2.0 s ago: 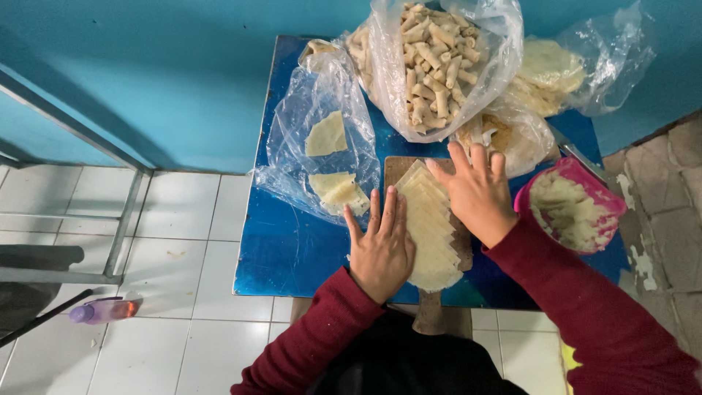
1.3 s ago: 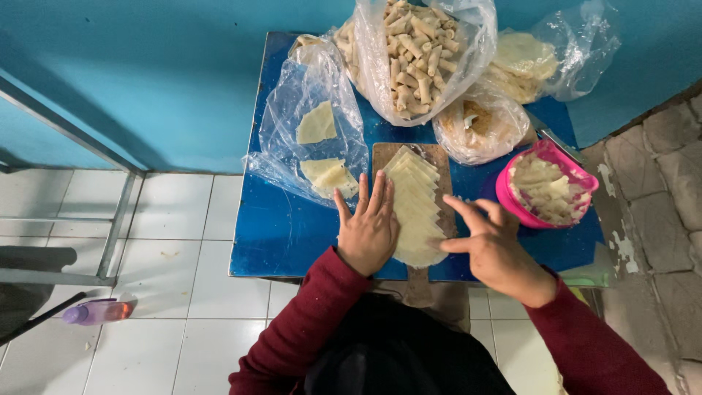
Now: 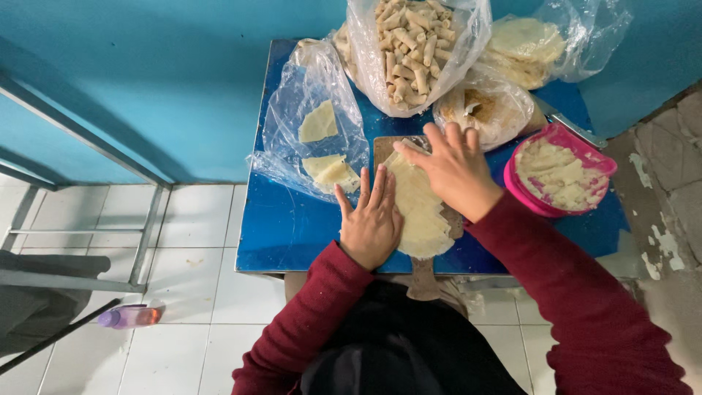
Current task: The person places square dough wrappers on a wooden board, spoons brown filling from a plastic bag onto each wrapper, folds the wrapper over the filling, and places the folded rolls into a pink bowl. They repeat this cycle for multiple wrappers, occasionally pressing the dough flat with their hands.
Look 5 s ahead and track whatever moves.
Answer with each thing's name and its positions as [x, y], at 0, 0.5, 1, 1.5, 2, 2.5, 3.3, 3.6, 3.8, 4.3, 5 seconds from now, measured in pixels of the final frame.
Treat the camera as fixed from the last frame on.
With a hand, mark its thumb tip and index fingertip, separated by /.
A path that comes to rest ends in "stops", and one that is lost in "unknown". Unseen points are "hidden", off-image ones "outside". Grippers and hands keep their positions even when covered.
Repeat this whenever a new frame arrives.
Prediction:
small white plastic spoon: [472, 109] [482, 105] [492, 101] [503, 96] [509, 124] [449, 224] [491, 168] [500, 115] [489, 121] stops
left hand: [394, 213]/[388, 174] [397, 212]/[390, 174] [397, 210]/[390, 171] [397, 205]/[390, 167] [387, 221]/[380, 209] [400, 236]/[386, 227] [403, 238]/[390, 226] [402, 237]/[398, 217] [405, 237]/[400, 214] [421, 237]/[422, 199] [420, 252]/[419, 235]
right hand: [433, 159]/[399, 145] [465, 134]/[450, 122] [465, 85]/[470, 85] [507, 73]/[498, 77] [549, 111]/[537, 116] [478, 224]/[471, 218] [525, 166]/[517, 164] [504, 128]/[521, 96] [466, 206]/[471, 204] [445, 234]/[459, 220] [438, 251]/[435, 237]

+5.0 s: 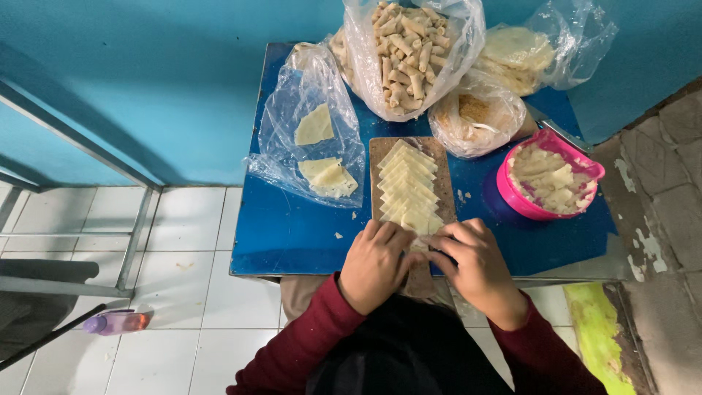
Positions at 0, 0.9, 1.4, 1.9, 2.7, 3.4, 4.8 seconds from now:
small white plastic spoon: [480, 126] [480, 126] [480, 126] [480, 126] [480, 126] [480, 126] [486, 104]
pale dough wrapper: [420, 241] [416, 233] [415, 223] [414, 218] [410, 212] [408, 191] hidden
left hand: [414, 254]/[413, 237] [403, 237]/[406, 229] [403, 221]/[402, 218] [398, 221]/[402, 217] [400, 222]/[403, 202] [407, 196]/[410, 190] [438, 152]/[444, 139]
right hand: [431, 253]/[429, 239] [423, 237]/[425, 229] [423, 223]/[425, 218] [424, 217]/[421, 216] [425, 220]/[411, 208] [456, 179]/[450, 156] [497, 87]/[490, 88]

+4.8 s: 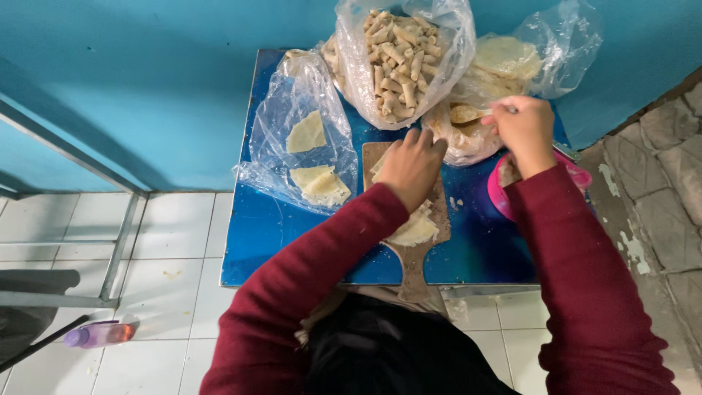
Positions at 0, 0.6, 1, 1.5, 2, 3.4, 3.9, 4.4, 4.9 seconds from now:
small white plastic spoon: [478, 113] [508, 131] [466, 192] [419, 225] [465, 139] [469, 147] stops
left hand: [432, 160]/[437, 147] [453, 175]/[459, 169] [397, 202]/[403, 191] [389, 232]/[379, 224] [394, 222]/[388, 218] [403, 231]/[406, 215] [404, 240]/[411, 229] [407, 240]/[405, 227] [400, 226]/[398, 219]
right hand: [489, 96]/[482, 97] [546, 131]/[536, 128] [503, 188]/[490, 185] [456, 243]/[440, 229] [471, 174]/[476, 154] [431, 228]/[440, 221] [430, 225]/[428, 205] [423, 226]/[420, 222] [420, 224]/[420, 215]

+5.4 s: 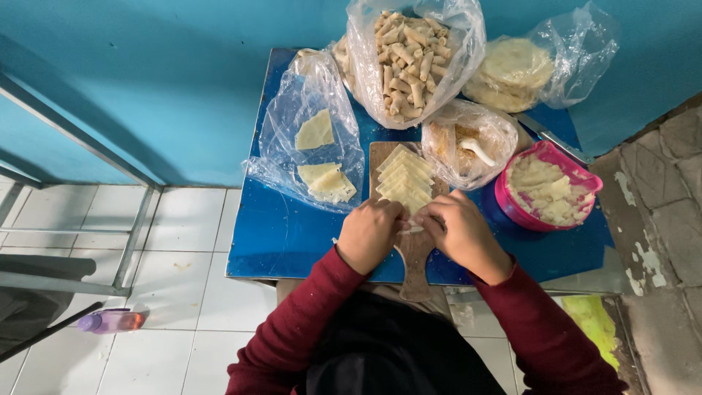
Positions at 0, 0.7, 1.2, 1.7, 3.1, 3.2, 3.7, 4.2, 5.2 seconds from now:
pale dough wrapper: [410, 221] [411, 214] [409, 212] [407, 206] hidden hidden hidden hidden hidden
left hand: [404, 223]/[400, 220] [402, 216]/[403, 215] [398, 215]/[397, 213] [392, 218]/[395, 201] [399, 175]/[419, 171] [397, 210]/[410, 196] [404, 202]/[401, 198] [387, 220]/[379, 214] [399, 216]/[395, 205]
right hand: [419, 220]/[418, 217] [418, 219]/[418, 213] [416, 211]/[417, 206] [421, 215]/[410, 205] [475, 166]/[476, 148] [473, 160]/[472, 144] [503, 118]/[498, 123] [525, 139]/[516, 143] [491, 169]/[492, 149]

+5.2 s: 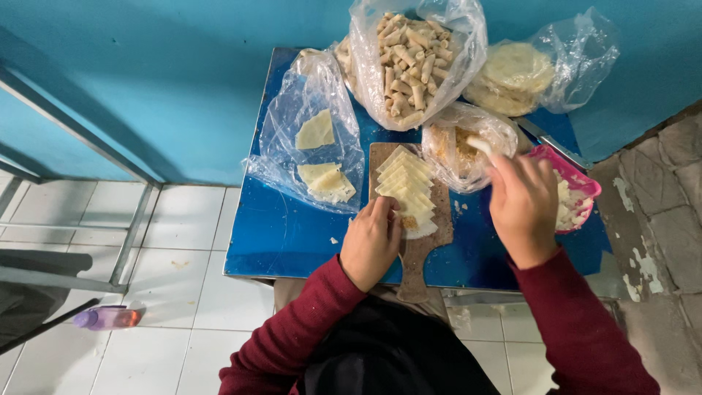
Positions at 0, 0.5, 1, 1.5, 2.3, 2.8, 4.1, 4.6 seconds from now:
pale dough wrapper: [416, 223] [414, 222] [417, 225] [414, 220] [409, 213] [407, 207] [399, 193] [420, 208]
left hand: [397, 217]/[394, 206] [403, 225]/[405, 207] [406, 228]/[408, 223] [402, 230]/[401, 224] [402, 220]/[399, 217] [392, 218]/[396, 212] [393, 206]/[393, 185] [417, 216]/[420, 202]
right hand: [490, 172]/[492, 152] [428, 227]/[430, 219] [429, 223]/[428, 208] [422, 220]/[422, 214] [414, 218]/[414, 214] [410, 214]/[413, 209] [420, 189]/[416, 172] [447, 205]/[439, 190]

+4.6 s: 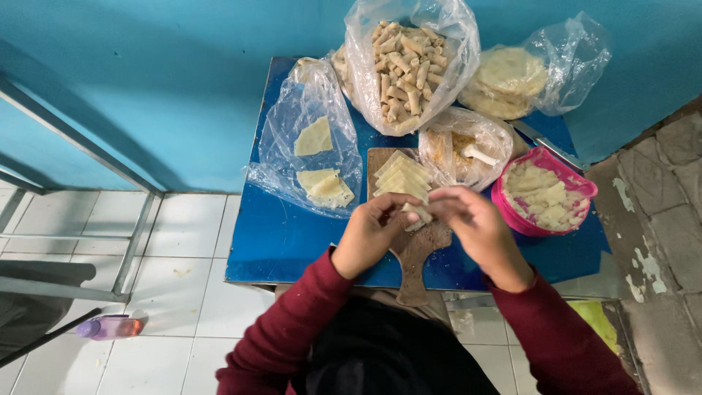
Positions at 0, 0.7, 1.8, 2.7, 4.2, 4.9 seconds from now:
small white plastic spoon: [477, 154] [473, 146] [457, 183] [459, 178] [471, 154] [471, 154]
pale dough wrapper: [416, 224] [416, 224] [416, 224] [410, 214] [408, 220] [408, 204]
left hand: [415, 220]/[417, 206] [401, 182]/[402, 164] [389, 214]/[378, 209] [392, 207]/[388, 193] [399, 229]/[403, 217] [398, 209]/[397, 202]
right hand: [445, 208]/[436, 193] [474, 150]/[478, 138] [488, 175]/[480, 174] [495, 178]/[486, 175] [418, 227]/[415, 216] [413, 206]/[414, 201]

